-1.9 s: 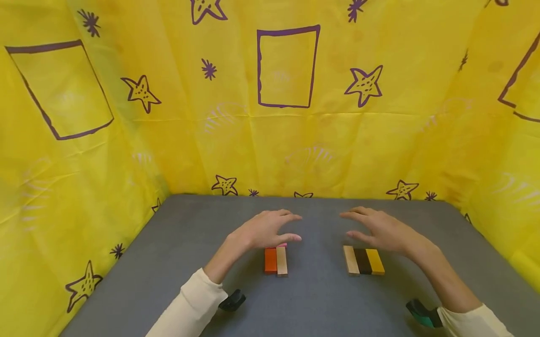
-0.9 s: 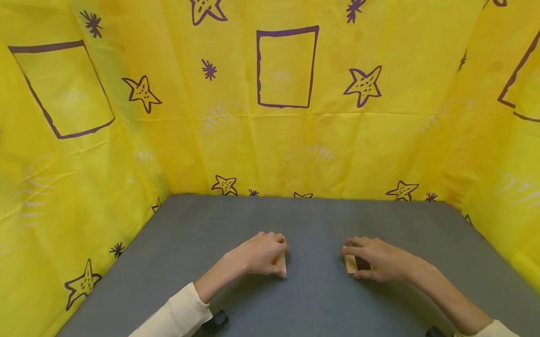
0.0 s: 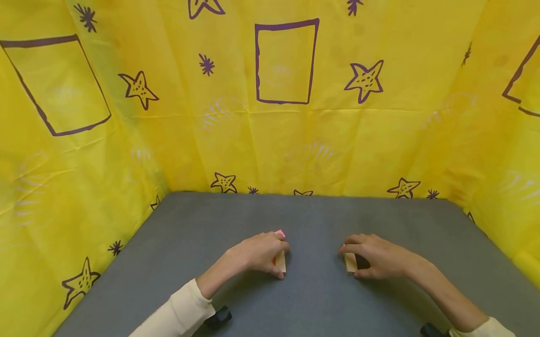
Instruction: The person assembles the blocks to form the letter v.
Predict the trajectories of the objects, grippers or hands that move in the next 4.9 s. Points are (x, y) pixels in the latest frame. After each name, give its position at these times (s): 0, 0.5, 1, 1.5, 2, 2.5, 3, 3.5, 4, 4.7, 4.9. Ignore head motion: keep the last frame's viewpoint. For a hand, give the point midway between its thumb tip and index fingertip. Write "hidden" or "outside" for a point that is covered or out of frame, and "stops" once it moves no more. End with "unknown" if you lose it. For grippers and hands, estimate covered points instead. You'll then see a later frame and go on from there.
light wooden block: (281, 261) (298, 255) (307, 253) (315, 256) stops
light wooden block: (350, 261) (340, 256) (330, 254) stops
left hand: (282, 270) (299, 261) (307, 261) (312, 264) (314, 265) (313, 265) (313, 260) (311, 263) stops
right hand: (343, 267) (335, 259) (325, 262) (324, 266) (323, 267) (322, 268) (320, 264) (323, 267) stops

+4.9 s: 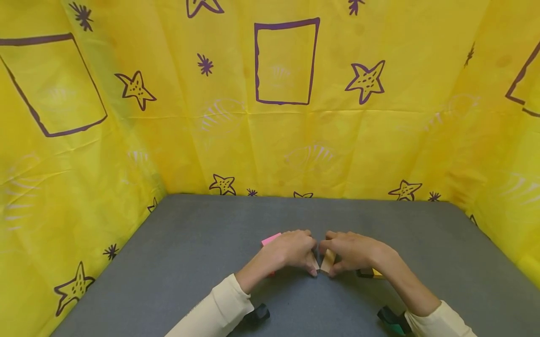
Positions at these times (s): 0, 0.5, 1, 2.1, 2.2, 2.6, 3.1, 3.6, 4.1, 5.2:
dark brown block: (364, 272) (364, 272) (364, 272) (364, 272) (364, 272) (364, 272) (364, 272) (361, 268) (361, 268) (351, 251)
left hand: (311, 269) (311, 270) (312, 270) (308, 291) stops
right hand: (324, 272) (323, 271) (341, 255) (357, 262) (358, 262) (360, 264) (359, 271) (356, 275) (355, 276) (346, 254)

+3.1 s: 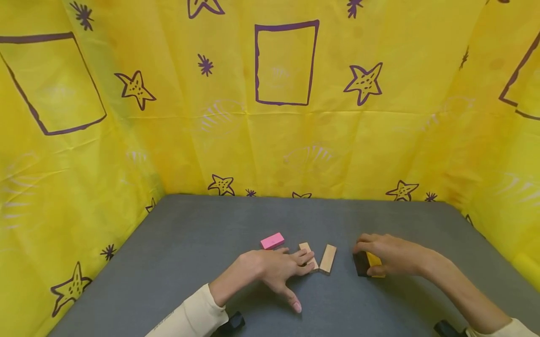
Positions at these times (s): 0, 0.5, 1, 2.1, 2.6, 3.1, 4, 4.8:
dark brown block: (362, 263) (361, 264) (361, 264) (353, 246) (339, 231) (335, 231) (334, 237) (334, 237)
right hand: (358, 270) (355, 273) (354, 275) (345, 253) (334, 238) (330, 237) stops

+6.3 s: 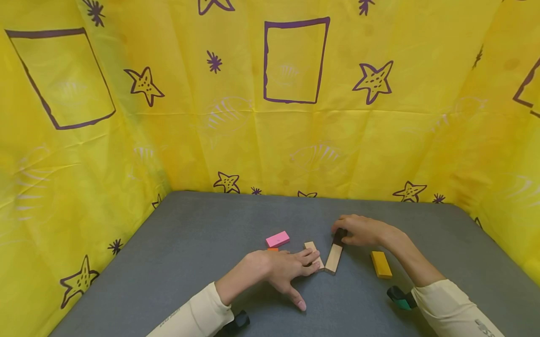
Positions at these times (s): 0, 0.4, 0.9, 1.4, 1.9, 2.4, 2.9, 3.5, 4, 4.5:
right hand: (335, 240) (335, 240) (335, 241) (343, 240) (357, 255) (366, 267) (369, 273) (371, 275) (373, 274) (373, 270)

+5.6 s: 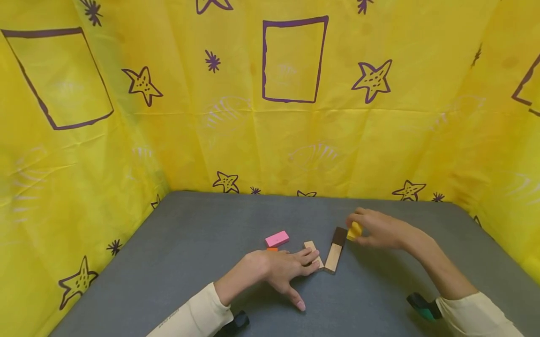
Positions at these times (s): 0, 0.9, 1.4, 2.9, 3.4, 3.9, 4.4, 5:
yellow block: (354, 231) (345, 218) (345, 220) stops
right hand: (349, 237) (339, 223) (338, 224) (340, 225) (340, 227) stops

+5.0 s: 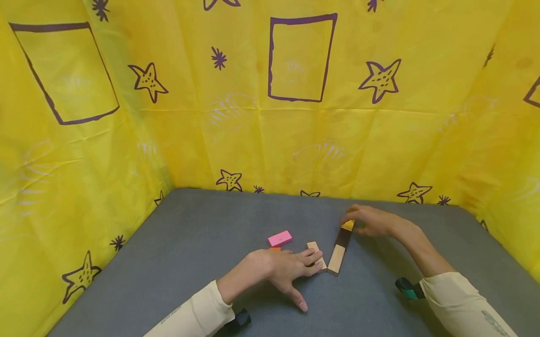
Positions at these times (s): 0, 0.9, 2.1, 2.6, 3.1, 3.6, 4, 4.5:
right hand: (347, 231) (353, 245) stops

